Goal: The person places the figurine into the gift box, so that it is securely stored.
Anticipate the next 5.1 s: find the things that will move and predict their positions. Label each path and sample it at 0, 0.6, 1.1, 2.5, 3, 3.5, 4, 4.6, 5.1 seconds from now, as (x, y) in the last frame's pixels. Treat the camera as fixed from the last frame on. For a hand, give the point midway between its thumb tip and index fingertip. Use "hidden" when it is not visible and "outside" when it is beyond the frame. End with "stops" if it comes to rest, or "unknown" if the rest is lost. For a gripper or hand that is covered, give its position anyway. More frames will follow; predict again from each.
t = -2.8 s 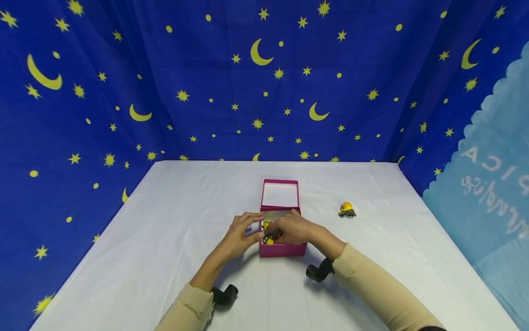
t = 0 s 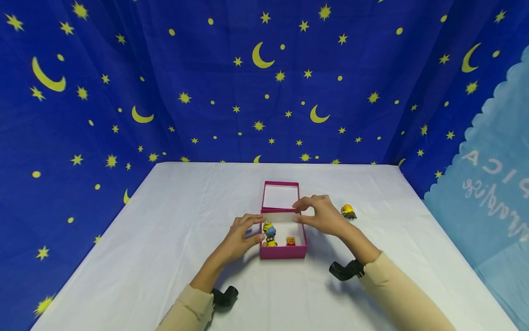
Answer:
right hand: (291, 215) (313, 204) (327, 199) (344, 208) (342, 211) (340, 211) (340, 207) (344, 206) (351, 213)

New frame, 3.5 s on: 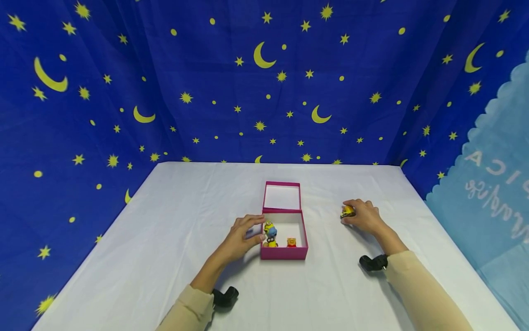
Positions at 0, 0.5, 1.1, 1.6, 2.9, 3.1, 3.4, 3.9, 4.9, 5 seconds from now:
yellow minion figurine in dark brown outfit: (348, 211) (348, 209) (349, 209) (354, 215) (351, 217) (351, 217) (351, 217) (342, 214) (315, 212) (312, 212)
right hand: (342, 211) (341, 208) (345, 207) (353, 213) (350, 216) (349, 215) (350, 216) (342, 212) (314, 211) (312, 211)

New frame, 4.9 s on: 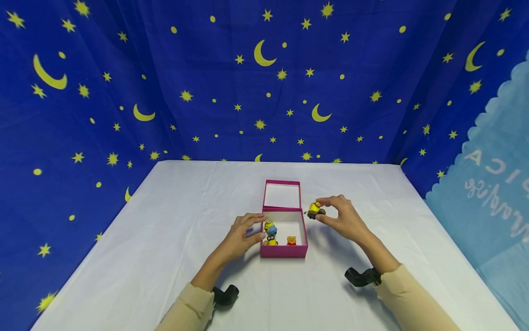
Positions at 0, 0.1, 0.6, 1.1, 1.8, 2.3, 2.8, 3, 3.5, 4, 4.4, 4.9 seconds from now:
yellow minion figurine in dark brown outfit: (315, 211) (312, 211) (301, 210) (293, 211) (288, 218) (288, 224) (288, 224) stops
right hand: (314, 209) (312, 209) (301, 209) (293, 210) (287, 217) (287, 221) (286, 224) (286, 224) (286, 225) (286, 225) (287, 224) (296, 210)

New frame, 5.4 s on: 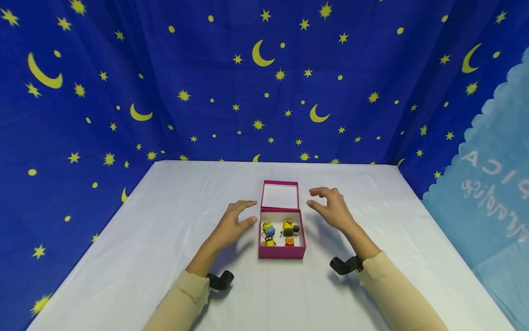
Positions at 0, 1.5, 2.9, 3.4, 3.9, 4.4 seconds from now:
pink gift box lid: (280, 196) (280, 196) (281, 196) (281, 193) (283, 187) (285, 183)
left hand: (255, 210) (253, 192) (259, 198) (260, 194) (262, 189) (262, 187)

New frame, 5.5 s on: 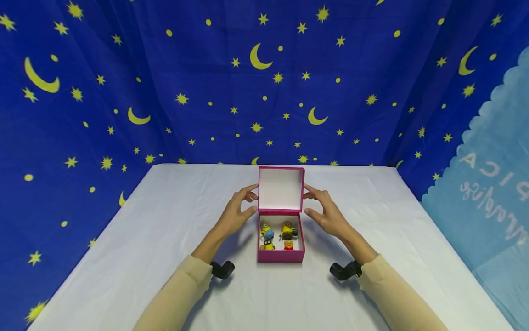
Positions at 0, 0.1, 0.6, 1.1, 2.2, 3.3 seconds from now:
pink gift box lid: (281, 188) (281, 189) (282, 193) (283, 206) (281, 223) hidden
left hand: (256, 196) (256, 196) (254, 201) (254, 211) (255, 230) unknown
right hand: (302, 198) (302, 198) (304, 204) (306, 215) (305, 231) unknown

